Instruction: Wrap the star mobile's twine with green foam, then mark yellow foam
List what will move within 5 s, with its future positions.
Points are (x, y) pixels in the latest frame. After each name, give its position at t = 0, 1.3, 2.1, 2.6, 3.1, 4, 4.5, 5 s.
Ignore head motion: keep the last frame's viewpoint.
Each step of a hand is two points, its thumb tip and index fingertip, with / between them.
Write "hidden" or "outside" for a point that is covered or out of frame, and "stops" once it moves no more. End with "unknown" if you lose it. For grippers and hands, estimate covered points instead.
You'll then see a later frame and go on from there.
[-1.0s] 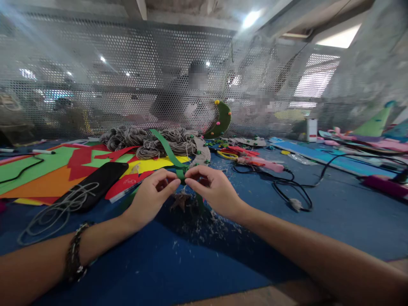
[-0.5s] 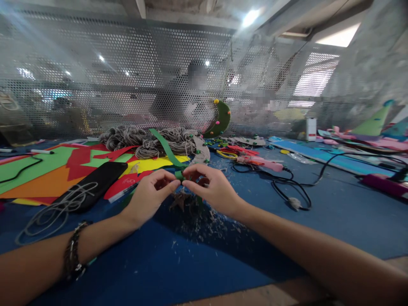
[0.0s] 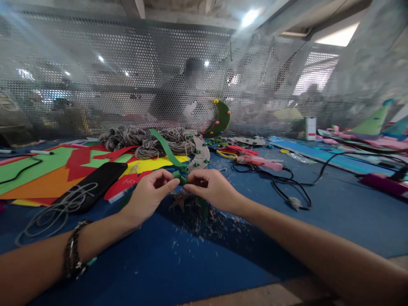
left hand: (179, 179)/(171, 185) (183, 181)/(176, 188) (182, 180)/(176, 186) (181, 179)/(176, 184) (183, 180)/(180, 182) (185, 185)/(182, 184) (183, 183)/(185, 177) (178, 176)/(181, 174)
right hand: (184, 186)/(189, 190) (184, 189)/(184, 183) (182, 190)/(181, 183) (185, 181)/(189, 187) (185, 184)/(188, 194) (184, 180)/(187, 193) (184, 179)/(183, 204) (191, 183)/(180, 179)

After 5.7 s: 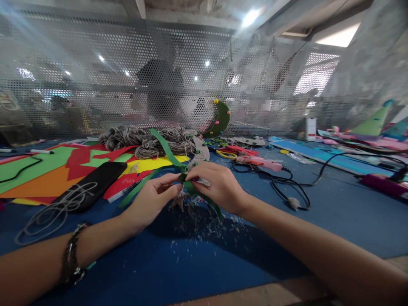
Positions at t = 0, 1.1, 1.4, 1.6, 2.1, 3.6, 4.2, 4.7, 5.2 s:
left hand: (184, 185)/(186, 182) (185, 186)/(185, 190) (178, 178)/(184, 185) (181, 180)/(184, 178) (186, 186)/(187, 180) (183, 186)/(188, 192) (184, 185)/(183, 192) (184, 183)/(184, 196) (186, 188)/(192, 185)
right hand: (191, 181)/(188, 183) (186, 184)/(187, 185) (191, 183)/(184, 186) (192, 180)/(185, 184) (188, 183)/(187, 183) (187, 185)/(187, 183) (186, 178)/(191, 186) (187, 175)/(188, 182) (184, 187)/(190, 186)

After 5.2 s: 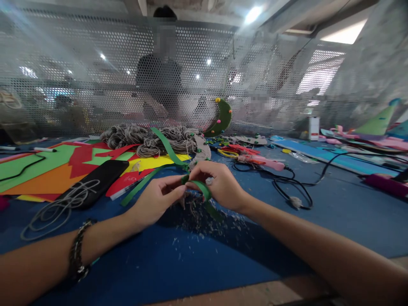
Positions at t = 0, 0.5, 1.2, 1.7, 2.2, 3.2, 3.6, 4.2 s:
left hand: (188, 186)/(194, 183) (182, 178)/(186, 185) (185, 183)/(187, 184) (188, 185)/(187, 174) (188, 188)/(191, 171) (185, 182)/(188, 182) (185, 180)/(183, 191) (185, 182)/(186, 199)
right hand: (186, 186)/(192, 184) (190, 173)/(191, 180) (187, 184)/(190, 179) (184, 181)/(192, 183) (185, 175)/(190, 182) (185, 186)/(192, 185) (186, 181)/(191, 180) (187, 180)/(188, 183)

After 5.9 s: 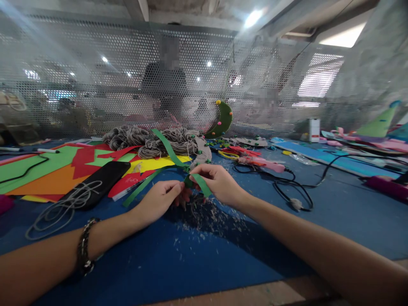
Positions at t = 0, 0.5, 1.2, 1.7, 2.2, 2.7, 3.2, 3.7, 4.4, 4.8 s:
left hand: (186, 182)/(188, 199) (187, 185)/(189, 180) (184, 180)/(186, 179) (187, 188)/(187, 200) (186, 183)/(187, 192) (187, 186)/(188, 179) stops
right hand: (189, 178)/(191, 182) (189, 186)/(191, 184) (188, 179)/(187, 184) (187, 184)/(188, 181) (190, 179)/(187, 184) (189, 182)/(187, 181) (189, 190)/(182, 183) (193, 184)/(189, 185) (188, 183)/(187, 185) (186, 184)/(189, 178)

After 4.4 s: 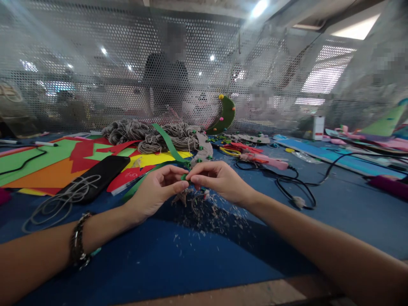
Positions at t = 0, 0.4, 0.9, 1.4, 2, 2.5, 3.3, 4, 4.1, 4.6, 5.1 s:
green foam strip: (185, 178) (187, 179) (188, 181) (187, 182) (186, 181) (184, 177) (183, 179) (184, 182) (183, 180) (184, 187) (185, 190)
left hand: (190, 182)/(188, 174) (192, 185)/(189, 177) (195, 190)/(190, 175) (191, 190)/(189, 178) (191, 188)/(186, 181) (189, 183)/(185, 176) (189, 184)/(186, 178) (185, 187)/(193, 171) (185, 186)/(191, 169) (183, 190)/(178, 188) (182, 194)/(176, 193)
right hand: (190, 179)/(189, 181) (188, 180)/(191, 174) (187, 180)/(193, 175) (185, 181)/(194, 178) (187, 181)/(190, 178) (190, 176)/(188, 173) (188, 177)/(188, 178) (186, 179)/(192, 174) (187, 178)/(193, 174) (184, 184)/(190, 182) (189, 191)/(187, 194)

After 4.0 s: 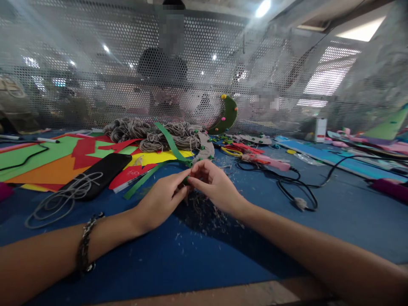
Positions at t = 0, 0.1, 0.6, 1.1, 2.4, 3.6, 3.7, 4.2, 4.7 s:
green foam strip: (186, 181) (186, 179) (186, 186) (187, 189) (194, 202) (190, 197) (191, 198) (191, 205) (194, 203)
left hand: (188, 186)/(196, 171) (188, 185)/(194, 169) (185, 189)/(180, 187) (185, 193)/(178, 192) (190, 210)/(182, 209) (189, 201)/(184, 198) (188, 203)/(184, 200) (190, 210)/(184, 209) (186, 202)/(179, 208)
right hand: (189, 178)/(195, 173) (190, 178)/(196, 173) (187, 184)/(192, 181) (192, 190)/(189, 193) (199, 201)/(208, 212) (196, 194)/(193, 196) (197, 197)/(194, 200) (198, 204)/(204, 215) (204, 200)/(208, 211)

